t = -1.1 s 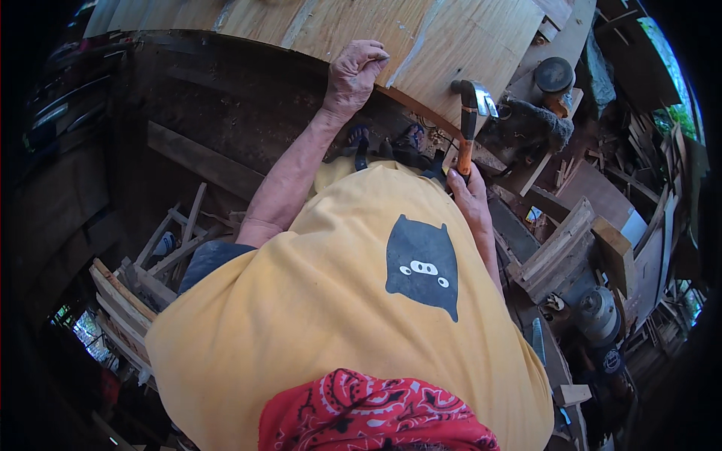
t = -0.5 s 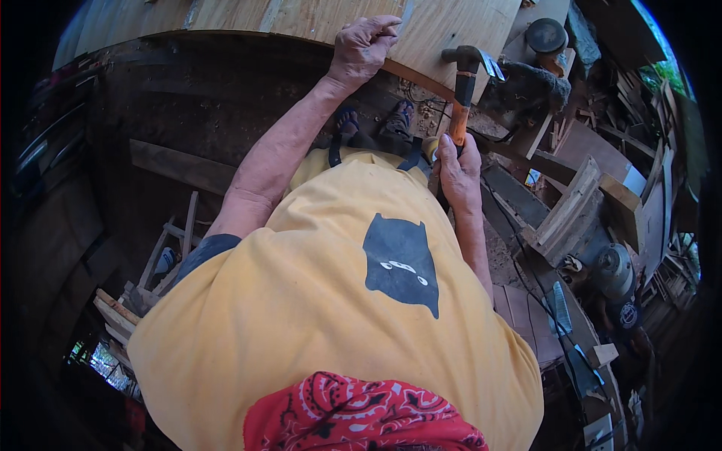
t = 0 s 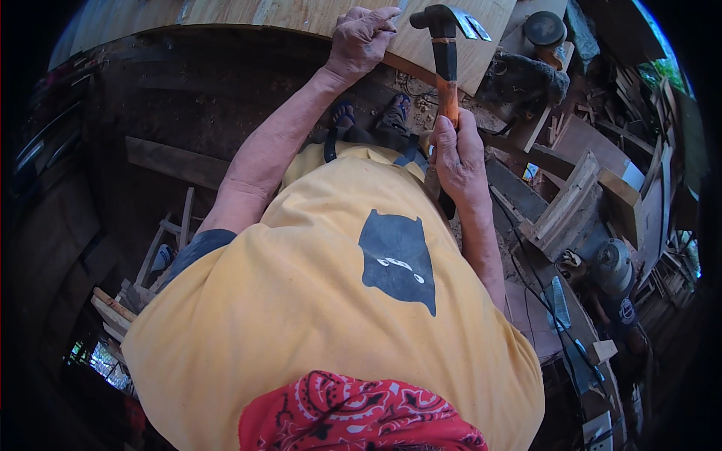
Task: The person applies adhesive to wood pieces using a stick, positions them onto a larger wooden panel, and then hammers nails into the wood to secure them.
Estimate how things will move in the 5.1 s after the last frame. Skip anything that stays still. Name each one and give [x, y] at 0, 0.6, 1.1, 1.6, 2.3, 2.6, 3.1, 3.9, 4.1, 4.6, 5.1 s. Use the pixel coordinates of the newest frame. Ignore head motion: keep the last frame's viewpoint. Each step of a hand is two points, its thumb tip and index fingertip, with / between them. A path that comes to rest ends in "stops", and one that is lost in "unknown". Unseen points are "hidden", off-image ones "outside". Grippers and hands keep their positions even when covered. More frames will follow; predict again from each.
claw hammer with orange and black handle: [448, 97] [441, 86] [457, 68] [502, 82] [472, 66] [443, 75] [462, 88] [470, 190] [463, 197] [466, 192] [469, 184]
left hand: [387, 27]/[400, 10] [387, 29]/[397, 8] outside outside outside outside outside outside [439, 38]/[447, 32] [450, 67]/[457, 57] [460, 68]/[466, 58]
right hand: [438, 122]/[440, 120] [438, 108]/[445, 114] [465, 103]/[455, 114] [492, 111]/[469, 114] [476, 96]/[453, 109] [450, 96]/[445, 117] [453, 106]/[446, 123] [459, 197]/[443, 202] [449, 202]/[438, 209] [454, 200]/[448, 207] [455, 193]/[449, 200]

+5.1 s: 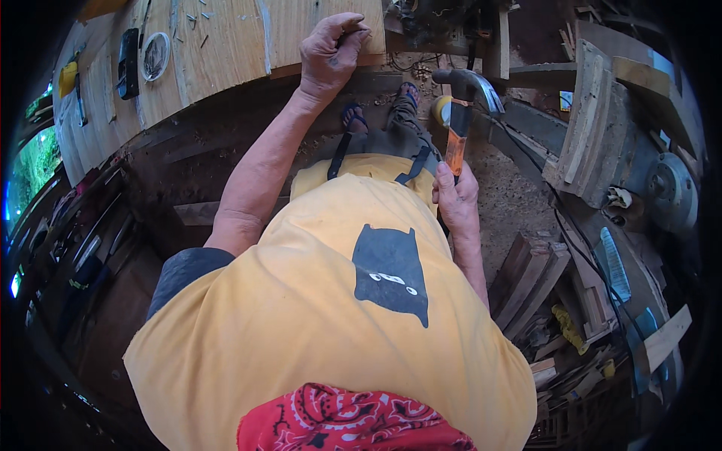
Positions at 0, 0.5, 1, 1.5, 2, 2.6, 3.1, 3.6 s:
claw hammer with orange and black handle: [456, 147] [441, 127] [433, 113] [434, 102] [463, 88] [475, 104] [488, 132] [422, 106]
small metal nail: [364, 26] [370, 25] [379, 25] [377, 24] hidden hidden hidden hidden
left hand: [364, 32]/[359, 19] [369, 30]/[369, 15] [375, 33]/[380, 15] [377, 34]/[374, 2] [371, 24]/outside outside stops
right hand: [439, 163]/[441, 172] [427, 149]/[426, 154] [424, 135]/[421, 143] [430, 127]/[436, 133] [449, 123]/[451, 123] [453, 138]/[452, 142] [458, 137]/[449, 139] [421, 121]/[437, 131]

